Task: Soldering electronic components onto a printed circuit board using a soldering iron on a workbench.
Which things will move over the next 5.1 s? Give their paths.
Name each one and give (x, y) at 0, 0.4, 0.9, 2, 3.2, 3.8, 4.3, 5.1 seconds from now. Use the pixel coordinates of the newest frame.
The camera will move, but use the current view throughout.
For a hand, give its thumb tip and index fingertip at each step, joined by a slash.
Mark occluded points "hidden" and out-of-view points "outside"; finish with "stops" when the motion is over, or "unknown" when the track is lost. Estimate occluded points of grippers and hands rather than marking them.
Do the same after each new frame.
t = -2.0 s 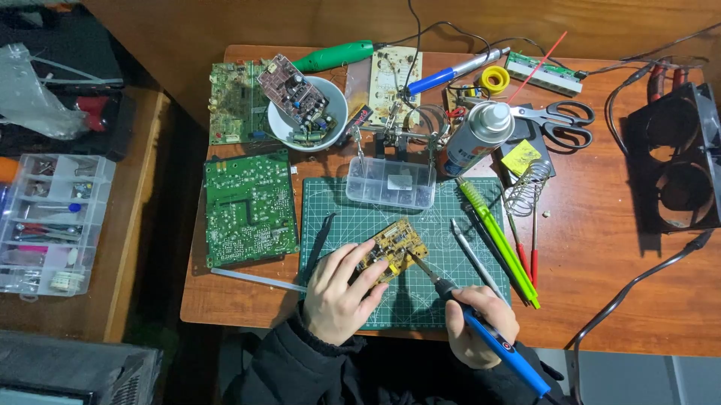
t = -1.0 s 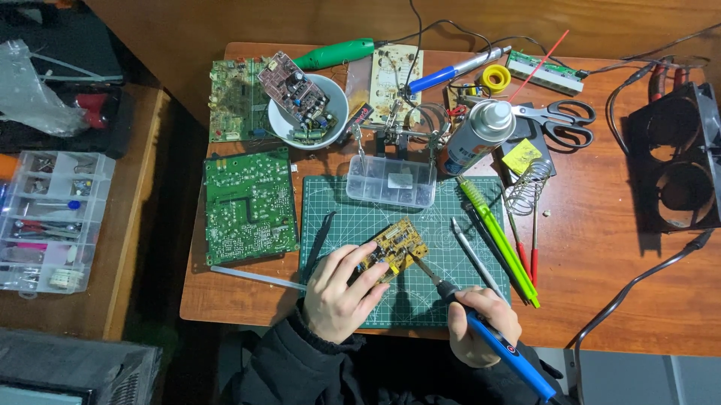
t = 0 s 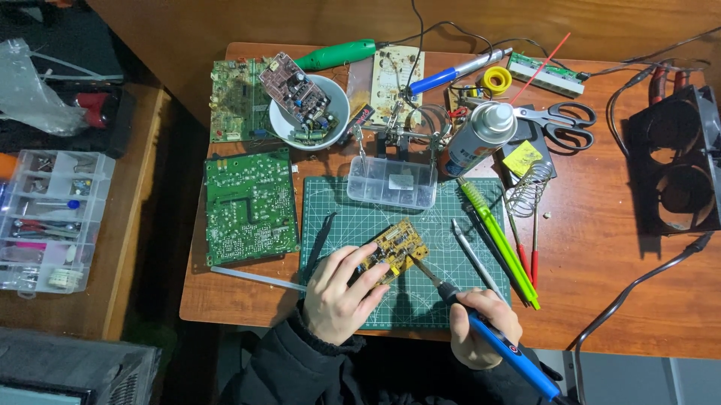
blue corded soldering iron: (487, 331) (488, 332) (493, 332) (491, 328) (495, 327) (493, 324) (498, 323) (498, 319)
right hand: (456, 309)/(463, 298) (457, 307)/(463, 297) (462, 310)/(467, 298) (463, 303)/(468, 293) (466, 307)/(472, 295) (463, 306)/(471, 293) (468, 302)/(475, 291) (469, 298)/(477, 290)

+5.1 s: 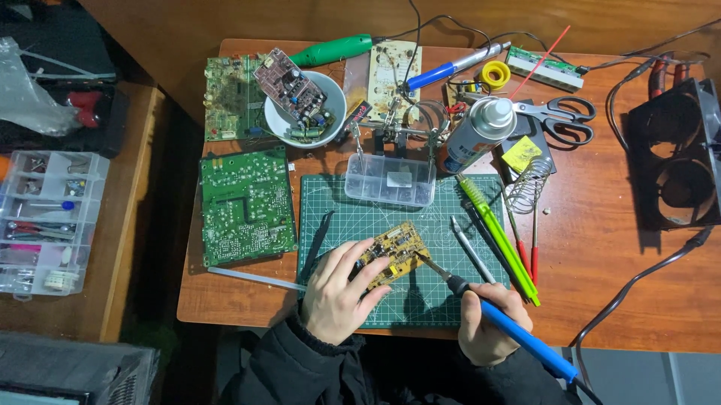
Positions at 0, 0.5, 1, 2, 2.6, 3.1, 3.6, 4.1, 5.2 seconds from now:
blue corded soldering iron: (498, 317) (497, 315) (499, 317) (499, 318) (499, 318) (498, 319) (502, 321) (497, 320) (506, 330)
right hand: (469, 296)/(477, 288) (469, 296)/(477, 286) (467, 295)/(475, 286) (470, 296)/(476, 288) (470, 297)/(476, 289) (470, 298)/(475, 288) (475, 298)/(477, 290) (469, 298)/(474, 289) (483, 308)/(485, 298)

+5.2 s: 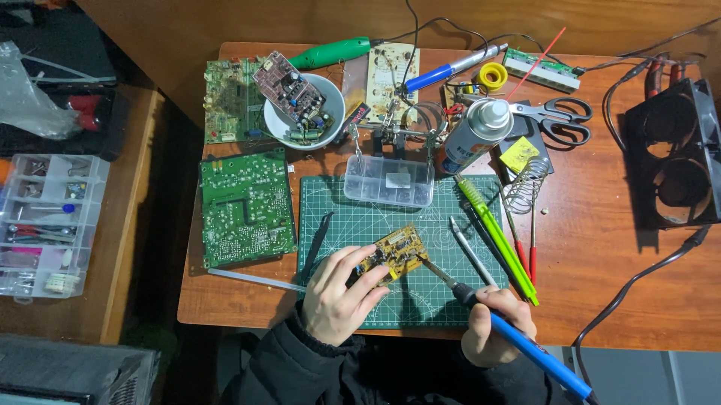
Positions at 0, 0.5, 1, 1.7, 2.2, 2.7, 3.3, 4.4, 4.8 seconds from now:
left hand: (386, 283)/(384, 267) (384, 284)/(396, 278) (384, 287)/(397, 280) (383, 281)/(394, 276) (386, 280)/(389, 272) (385, 280)/(398, 274) stops

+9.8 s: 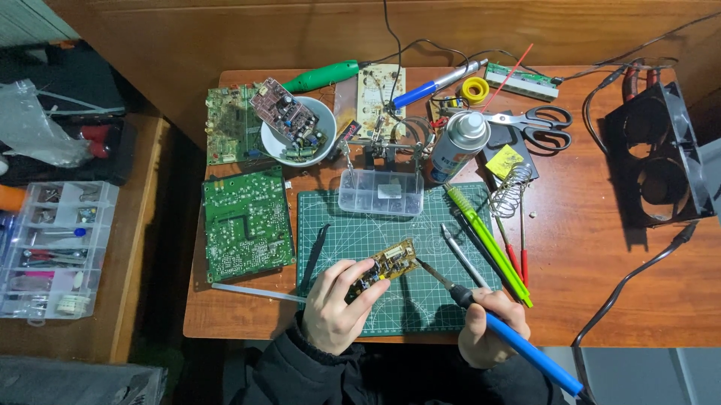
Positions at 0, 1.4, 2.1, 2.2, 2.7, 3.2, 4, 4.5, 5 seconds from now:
blue corded soldering iron: (500, 327) (494, 324) (496, 325) (494, 325) (495, 324) (494, 322) (493, 319) stops
left hand: (376, 283)/(386, 277) (375, 284)/(385, 276) (376, 285)/(385, 277) (375, 285)/(385, 277) (376, 285)/(384, 277) (375, 285)/(384, 275) (370, 284)/(377, 264) stops
right hand: (476, 308)/(479, 299) (469, 305)/(473, 296) (473, 309)/(477, 298) (467, 305)/(470, 296) (468, 304)/(473, 294) (470, 302)/(472, 294) (467, 298)/(467, 291) stops

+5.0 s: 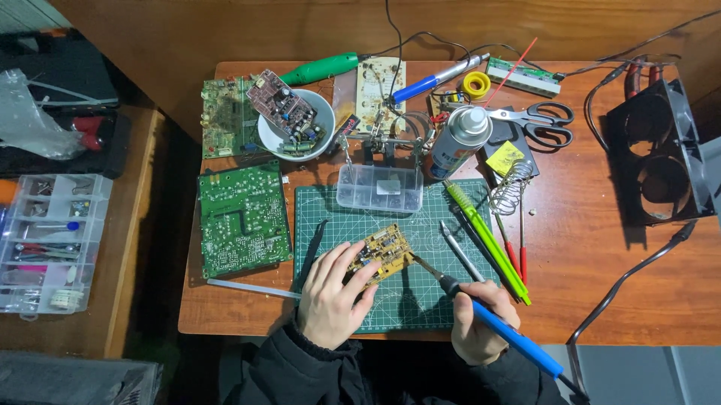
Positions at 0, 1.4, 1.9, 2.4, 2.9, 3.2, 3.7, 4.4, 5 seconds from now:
left hand: (373, 282)/(377, 262) (373, 282)/(376, 263) (373, 282)/(376, 263) (374, 282)/(376, 263) (368, 278)/(377, 264) (360, 276)/(376, 263) stops

